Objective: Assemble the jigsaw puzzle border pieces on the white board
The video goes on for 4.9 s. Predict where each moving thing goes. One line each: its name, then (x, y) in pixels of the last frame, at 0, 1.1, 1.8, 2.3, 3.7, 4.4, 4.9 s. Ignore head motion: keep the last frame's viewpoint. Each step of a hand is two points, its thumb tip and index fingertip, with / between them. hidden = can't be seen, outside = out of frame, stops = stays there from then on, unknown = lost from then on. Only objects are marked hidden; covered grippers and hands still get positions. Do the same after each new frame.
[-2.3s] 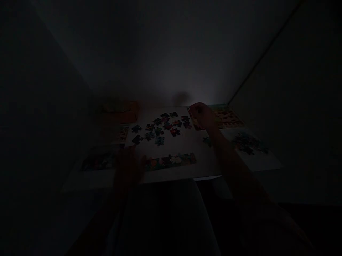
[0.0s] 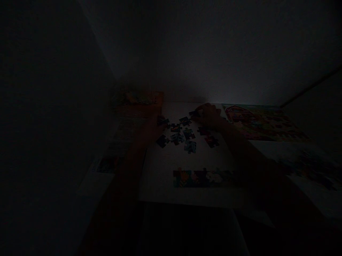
dark blue puzzle piece: (163, 122) (188, 124) (197, 132) (191, 140) (175, 155) stops
blue patterned edge puzzle piece: (177, 139) (177, 139) (177, 139) hidden (178, 137) (175, 135) (176, 117)
left hand: (165, 125)/(164, 121) (182, 123)/(180, 121) (176, 117)/(175, 116) (192, 134)/(189, 131) (177, 139)/(170, 133) (175, 143)/(171, 132) (172, 120)/(172, 115)
right hand: (192, 117)/(195, 111) (197, 130)/(195, 129) (200, 131)/(202, 134) (195, 138)/(200, 140) (202, 136)/(201, 124) (202, 131)/(201, 123) (215, 120)/(214, 118)

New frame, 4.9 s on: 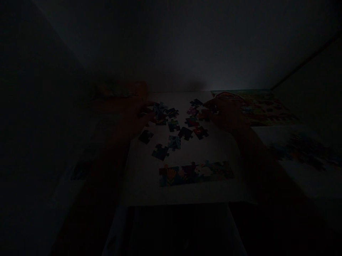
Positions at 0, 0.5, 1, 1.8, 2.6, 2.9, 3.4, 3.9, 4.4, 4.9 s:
assembled puzzle border strip: (196, 174) (196, 174) (196, 174) (196, 174) (196, 174) (196, 174) (196, 174) (196, 174) (191, 176) (216, 178)
light blue corner puzzle piece: (174, 142) (174, 142) (174, 142) (174, 142) (175, 144) (178, 142) (203, 156) (220, 170) (212, 171) (243, 172)
blue patterned edge puzzle piece: (159, 110) (160, 107) (162, 107) (164, 107) (164, 111) (163, 112) (154, 165) (151, 173) (152, 173) (176, 171)
right hand: (202, 110)/(202, 107) (196, 114)/(201, 111) (195, 117)/(196, 114) (190, 123)/(189, 119) (179, 148)/(175, 138) (180, 142)/(174, 131) (205, 151)/(198, 138) (217, 172)/(215, 156) (215, 181)/(206, 164) (243, 183)/(236, 167)

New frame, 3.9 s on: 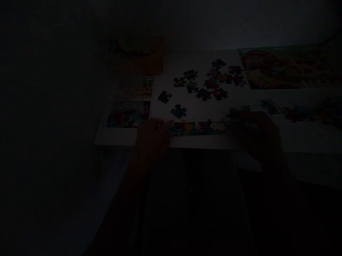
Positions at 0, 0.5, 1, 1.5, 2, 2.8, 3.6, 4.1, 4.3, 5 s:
assembled puzzle border strip: (204, 128) (205, 128) (229, 129) (234, 125) stops
light blue corner puzzle piece: (238, 114) (228, 119) (256, 123) (201, 126) (172, 119) (176, 124) (185, 127) stops
dark blue puzzle piece: (178, 111) (178, 111) (178, 111) (178, 111) (178, 111) (185, 107) (185, 106) (187, 105) (187, 104) (193, 96)
blue patterned edge puzzle piece: (168, 127) (168, 128) (190, 128) (192, 127) (195, 125) stops
left hand: (169, 133)/(172, 122) (186, 151)/(182, 129) (208, 155)/(204, 131) (192, 126)/(188, 106) (171, 122)/(169, 110) (173, 119)/(167, 118) (181, 126)/(181, 119) (186, 138)/(192, 129) (185, 140)/(190, 129) (190, 149)/(192, 131)
right hand: (231, 126)/(231, 112) (226, 135)/(220, 122) (253, 138)/(249, 127) (203, 131)/(203, 111) (182, 119)/(178, 105) (184, 111)/(181, 102) (184, 110)/(183, 101) (184, 110)/(185, 99) (184, 106)/(183, 96) (193, 88)/(189, 87)

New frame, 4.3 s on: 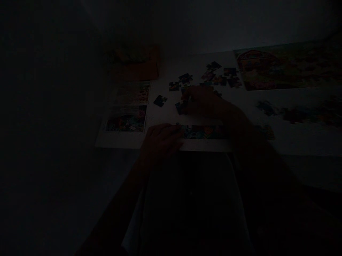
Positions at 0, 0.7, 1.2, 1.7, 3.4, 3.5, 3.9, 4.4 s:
light blue corner puzzle piece: (180, 131) (180, 130) (173, 128) stops
dark blue puzzle piece: (182, 107) (186, 99) (221, 61) (208, 74) (181, 102) (181, 102) (181, 102) (178, 98)
dark teal edge puzzle piece: (160, 101) (160, 101) (160, 101) (160, 101) (160, 88) (161, 89) (165, 92) hidden
left hand: (179, 142)/(184, 132) (185, 152)/(186, 134) (177, 115)/(174, 105) (168, 86)/(161, 91) (165, 85)/(161, 84) (166, 89)/(162, 87) (176, 98)/(173, 90) (182, 101)/(186, 95)
right hand: (179, 110)/(178, 100) (185, 92)/(183, 91) (224, 59)/(219, 53) (210, 73)/(217, 66) (220, 76)/(223, 73) unknown

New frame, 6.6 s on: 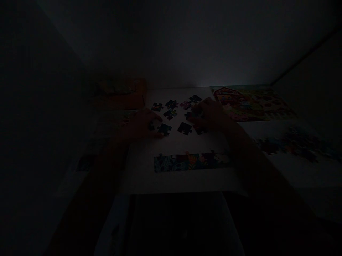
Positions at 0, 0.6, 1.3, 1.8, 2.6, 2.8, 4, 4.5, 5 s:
dark teal edge puzzle piece: hidden hidden hidden (148, 128) (146, 125) (144, 125) (156, 121) (157, 119) (151, 120)
orange and dark puzzle piece: hidden hidden hidden (207, 118) (199, 108) (196, 108) (190, 120) stops
left hand: (162, 135)/(161, 122) (164, 120)/(163, 116) (162, 122)/(161, 121) (153, 126)/(145, 118) (150, 129)/(143, 122) (149, 129)/(142, 124) (159, 113)/(156, 112) (158, 114)/(159, 114) (152, 114)/(154, 116)
right hand: (189, 119)/(193, 112) (189, 116)/(194, 109) (197, 107)/(200, 104) (207, 103)/(207, 100) (196, 109)/(201, 106) (195, 104)/(197, 103) (188, 113)/(190, 110) stops

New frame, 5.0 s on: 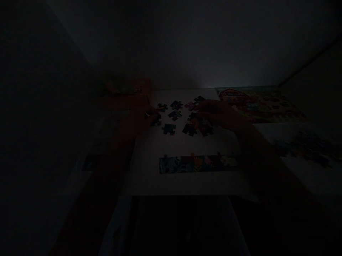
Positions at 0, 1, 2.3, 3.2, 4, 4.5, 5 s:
orange and dark puzzle piece: (195, 121) (182, 117) (182, 117) (182, 117) (182, 117) (185, 117) (206, 96)
left hand: (157, 115)/(158, 116) (176, 131)/(177, 117) (169, 129)/(165, 115) (162, 123)/(164, 116) (162, 123)/(164, 115) (162, 122)/(164, 114) (165, 128)/(160, 118)
right hand: (193, 114)/(196, 112) (193, 120)/(189, 114) (196, 119)/(195, 114) (218, 102)/(215, 98) (193, 116)/(189, 107) (188, 122)/(188, 112) (208, 97)/(209, 94)

